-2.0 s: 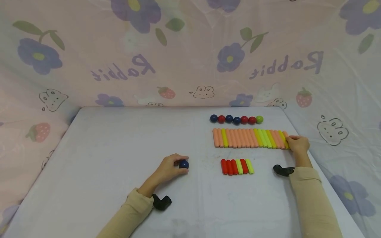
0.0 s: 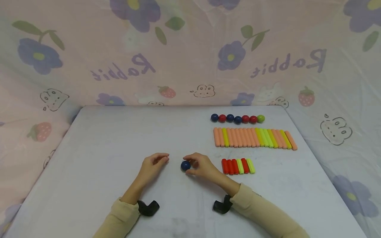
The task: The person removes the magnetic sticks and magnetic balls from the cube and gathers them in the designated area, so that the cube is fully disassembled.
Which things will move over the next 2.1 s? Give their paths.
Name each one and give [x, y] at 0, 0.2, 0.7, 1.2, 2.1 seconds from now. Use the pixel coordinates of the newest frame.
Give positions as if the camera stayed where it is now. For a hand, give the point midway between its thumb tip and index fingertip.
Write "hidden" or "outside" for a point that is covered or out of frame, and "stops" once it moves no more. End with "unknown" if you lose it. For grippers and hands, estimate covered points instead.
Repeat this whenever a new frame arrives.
dark blue magnetic ball: [186, 165] [185, 165] [189, 162] [198, 138] [204, 117]
right hand: [186, 167] [186, 168] [190, 164] [199, 139] [206, 117]

